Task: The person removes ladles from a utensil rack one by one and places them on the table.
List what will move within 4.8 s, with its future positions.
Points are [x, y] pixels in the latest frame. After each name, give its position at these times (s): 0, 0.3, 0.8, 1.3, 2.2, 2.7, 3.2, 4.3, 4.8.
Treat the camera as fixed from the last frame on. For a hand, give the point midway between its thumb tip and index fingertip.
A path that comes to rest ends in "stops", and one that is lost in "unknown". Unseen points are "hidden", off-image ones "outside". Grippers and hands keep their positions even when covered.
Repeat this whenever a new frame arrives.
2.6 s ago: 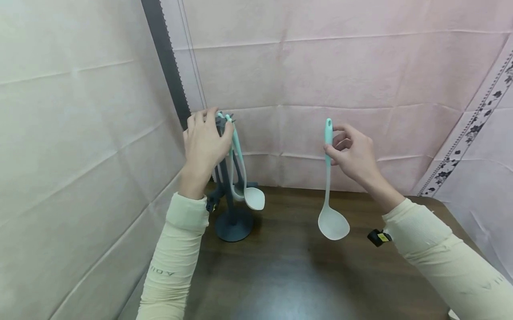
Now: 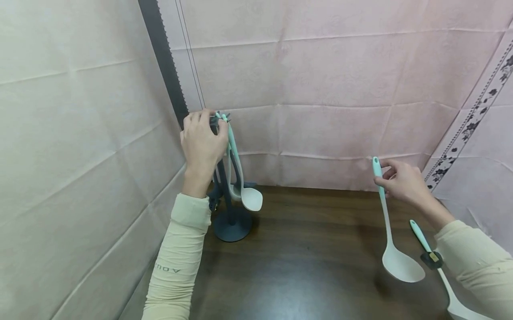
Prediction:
white ladle with mint handle: [388, 227] [395, 231] [396, 237] [399, 246] [403, 264] [406, 273] [406, 272] [407, 268] [405, 268]
right hand: [374, 172] [376, 178] [380, 187] [382, 194] [388, 212] [389, 220] [391, 226] [391, 232] [394, 233]

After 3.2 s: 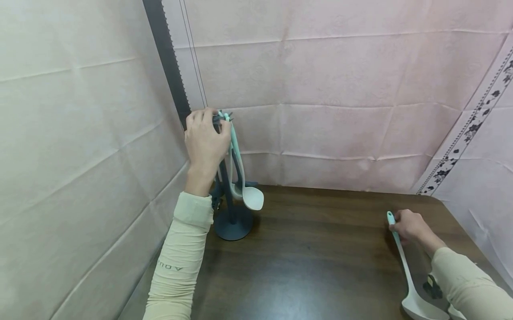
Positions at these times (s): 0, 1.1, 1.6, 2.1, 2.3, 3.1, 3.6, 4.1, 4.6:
white ladle with mint handle: [407, 270] [411, 271] [411, 271] [413, 271] [412, 272] [410, 271] [411, 272] [420, 311] [420, 311]
right hand: [392, 226] [391, 233] [395, 233] [395, 234] [395, 234] [393, 235] [391, 236] [387, 220] [375, 217]

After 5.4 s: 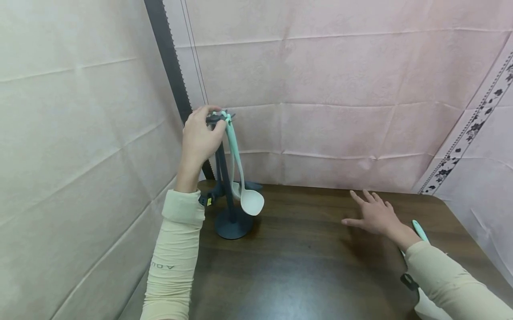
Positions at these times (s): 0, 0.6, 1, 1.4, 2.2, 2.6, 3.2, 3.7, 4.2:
left hand: [219, 115] [215, 107] [214, 112] [210, 113] [209, 110] [210, 104] [211, 111] stops
right hand: [344, 206] [325, 199] [316, 195] [309, 191] [299, 178] [282, 162] [259, 138] [243, 127] [225, 131]

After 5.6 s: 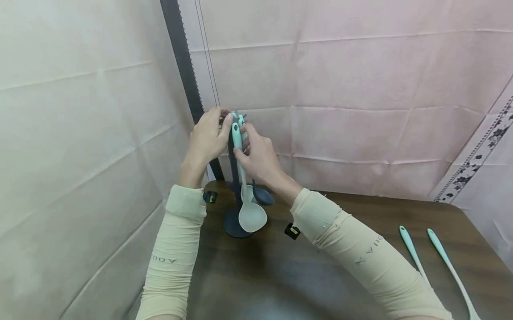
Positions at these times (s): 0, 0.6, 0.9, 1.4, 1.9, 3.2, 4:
white ladle with mint handle: [244, 182] [252, 183] [254, 183] [261, 183] [267, 186] [289, 196] [304, 201]
right hand: [234, 141] [240, 141] [243, 141] [250, 140] [258, 142] [279, 152] [295, 157]

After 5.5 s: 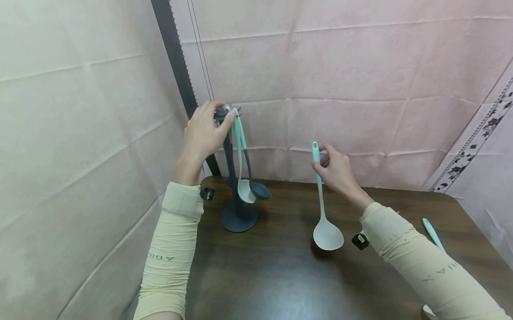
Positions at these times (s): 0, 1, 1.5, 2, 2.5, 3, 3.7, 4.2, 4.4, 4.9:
white ladle with mint handle: [321, 201] [336, 206] [342, 210] [347, 216] [358, 224] [366, 233] [373, 242] [377, 247] [379, 251] [381, 259]
right hand: [314, 157] [327, 160] [333, 164] [338, 167] [348, 174] [354, 182] [359, 191] [363, 196] [364, 200] [365, 209]

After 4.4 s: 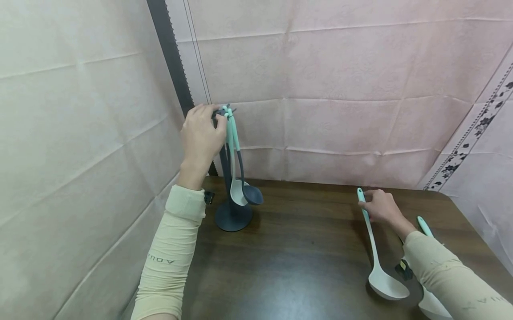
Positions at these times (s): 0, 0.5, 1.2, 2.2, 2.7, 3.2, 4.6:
white ladle with mint handle: [374, 249] [376, 257] [375, 262] stops
right hand: [360, 199] [361, 208] [360, 216] [362, 217] [360, 216] [360, 212] [339, 194]

